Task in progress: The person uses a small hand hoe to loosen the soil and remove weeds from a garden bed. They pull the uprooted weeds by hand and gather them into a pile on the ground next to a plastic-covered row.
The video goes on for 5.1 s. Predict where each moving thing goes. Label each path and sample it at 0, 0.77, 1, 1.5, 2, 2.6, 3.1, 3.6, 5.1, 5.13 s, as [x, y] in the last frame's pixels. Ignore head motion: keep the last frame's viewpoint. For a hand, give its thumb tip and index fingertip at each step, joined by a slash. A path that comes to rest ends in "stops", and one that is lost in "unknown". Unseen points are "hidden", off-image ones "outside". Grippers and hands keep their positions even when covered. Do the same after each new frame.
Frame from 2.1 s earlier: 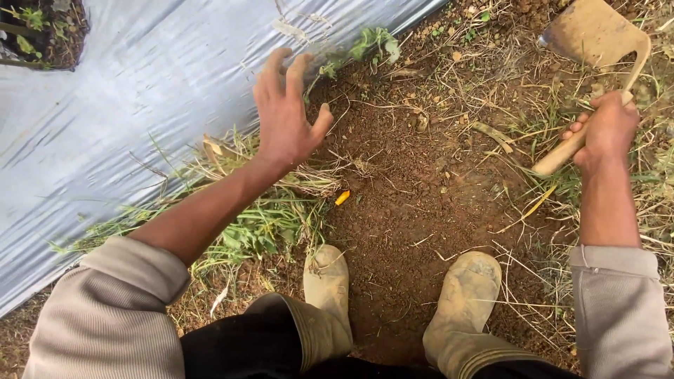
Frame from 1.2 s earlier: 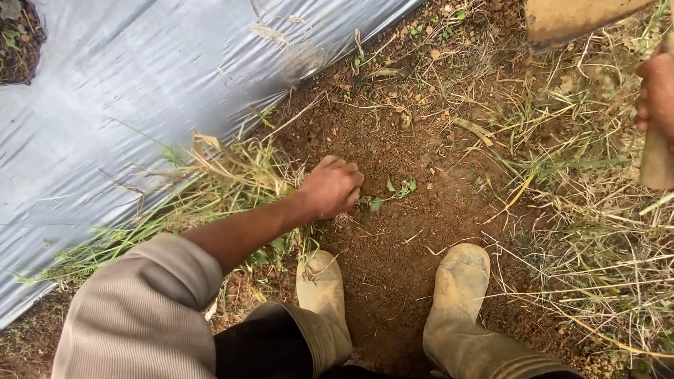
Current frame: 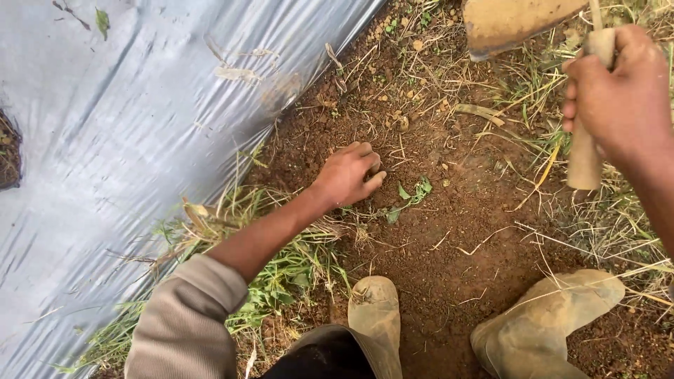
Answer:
small hand hoe: [584, 37] [506, 79] [481, 105] [469, 117] [437, 158] [484, 137] [525, 140] [485, 165] [413, 171] [422, 165]
left hand: [383, 176]/[371, 173] [402, 153]/[398, 159] [400, 151]/[397, 158] [397, 152]/[394, 157] [402, 147]/[406, 131] [396, 167]/[391, 152] [410, 154]/[433, 139] [366, 182]/[375, 176] [371, 178]/[369, 155] [370, 180]/[368, 157]
right hand: [577, 66]/[580, 60] [480, 105]/[481, 99] [451, 133]/[450, 127] [447, 146]/[446, 141] [416, 186]/[416, 180] [461, 165]/[461, 157] [505, 160]/[506, 156] [452, 185]/[457, 179] [399, 196]/[397, 191] [407, 191]/[405, 186]

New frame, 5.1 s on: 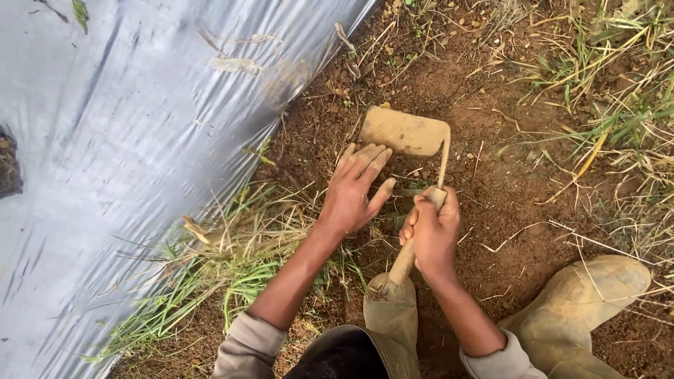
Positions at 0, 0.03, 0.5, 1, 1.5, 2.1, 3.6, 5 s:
small hand hoe: [439, 174] [449, 167] [510, 147] [617, 45] [521, 62] [496, 101] [505, 88] [470, 151]
left hand: [392, 181]/[389, 154] [391, 183]/[388, 156] [360, 104]/[352, 67] [380, 112]/[364, 64] [388, 136]/[385, 112] [400, 137]/[404, 105] [350, 95]/[356, 82] [388, 157]/[390, 135]
right hand: [422, 201]/[420, 195] [431, 195]/[430, 190] [483, 174]/[485, 166] [560, 76]/[565, 77] [488, 100]/[489, 89] [467, 138]/[468, 127] [474, 129]/[475, 120] [443, 178]/[444, 169]

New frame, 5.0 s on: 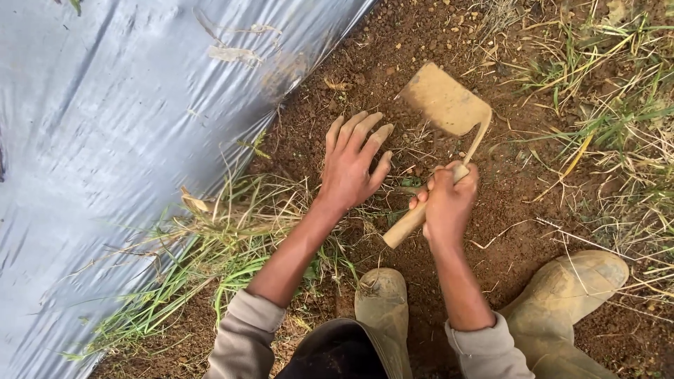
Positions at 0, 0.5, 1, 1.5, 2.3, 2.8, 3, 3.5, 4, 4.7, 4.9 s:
small hand hoe: [469, 145] [386, 191] [484, 138] [396, 185] [591, 64] [568, 64] [591, 42] [566, 37] [456, 121] [571, 95] [575, 92]
tuft of dry grass: [500, 16] [500, 16] [500, 16] [500, 16] [500, 16] [500, 16] [500, 16] outside [412, 86] hidden hidden
left hand: [387, 150]/[390, 128] [384, 178]/[385, 165] [375, 175]/[378, 157] [381, 188]/[382, 182] [383, 185]/[378, 175] [380, 178]/[378, 177] [379, 179]/[377, 177] [380, 179]/[378, 178] [374, 175]/[383, 156] [377, 173]/[374, 156] [377, 172]/[376, 154]
right hand: [441, 172]/[443, 163] [369, 217]/[370, 212] [456, 159]/[458, 151] [381, 208]/[381, 201] [561, 76]/[563, 74] [537, 82]/[539, 73] [564, 57]/[565, 50] [541, 50]/[543, 46] [439, 144]/[437, 137] [542, 111]/[546, 104] [543, 108]/[549, 101]

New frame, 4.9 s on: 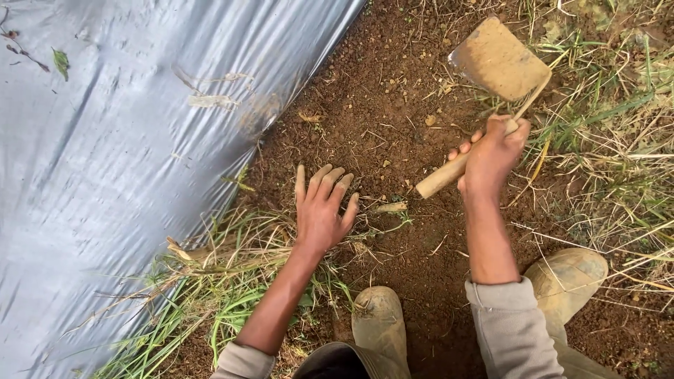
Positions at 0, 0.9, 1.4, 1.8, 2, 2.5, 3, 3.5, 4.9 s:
small hand hoe: [519, 105] [428, 142] [370, 198] [428, 163] [429, 165] [431, 166] [429, 166] [427, 167] [323, 153]
left hand: [356, 194]/[352, 177] [357, 197]/[354, 177] [350, 207]/[348, 193] [325, 182]/[328, 167] [299, 145]/[304, 127] [297, 121]/[295, 122] [287, 158]/[284, 149] [337, 204]/[333, 177] [331, 229]/[331, 220]
right hand: [495, 121]/[499, 115] [414, 165]/[411, 159] [363, 219]/[361, 215] [417, 185]/[415, 173] [420, 188]/[417, 176] [419, 187]/[416, 180] [416, 189]/[413, 179] [416, 190]/[413, 180] [339, 180]/[331, 171]

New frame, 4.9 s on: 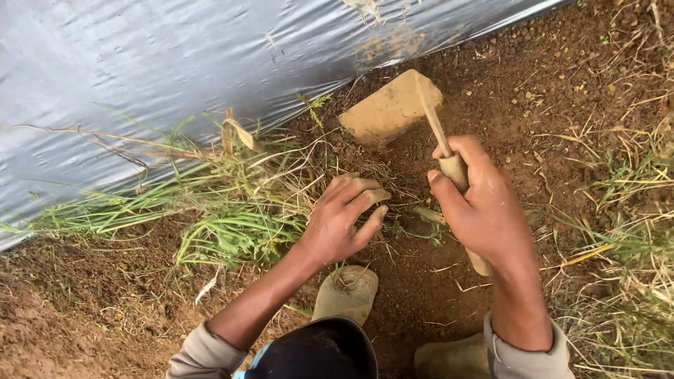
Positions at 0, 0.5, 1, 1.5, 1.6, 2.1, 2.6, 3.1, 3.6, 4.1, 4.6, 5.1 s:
small hand hoe: [437, 137] [418, 131] [442, 161] [458, 174] [457, 169] [446, 185] [405, 219] [348, 253] [348, 254] [360, 241] [356, 240] [311, 276]
bundle of pulled weeds and grass: [237, 195] [237, 195] [237, 195] [237, 195] [252, 216] [258, 219] [272, 232] [284, 219] [279, 226] [290, 204] [293, 199] [279, 223]
left hand: [383, 212]/[387, 201] [369, 277]/[367, 253] [271, 363]/[264, 350] [157, 255]/[143, 208] [192, 232]/[152, 193] [198, 245]/[195, 232] [245, 270]/[219, 255] [283, 259]/[256, 259] [235, 257]/[206, 243] [295, 262]/[255, 246] [296, 245]/[251, 239] [281, 258]/[238, 258]
right hand: [436, 176]/[432, 160] [426, 170]/[416, 141] [452, 186]/[436, 165] [463, 205]/[455, 194] [463, 200]/[454, 188] [452, 206]/[445, 209] [387, 239]/[393, 232] [335, 267]/[340, 250] [338, 269]/[338, 262] [346, 258]/[352, 238] [345, 258]/[349, 247] [310, 293]/[300, 299]

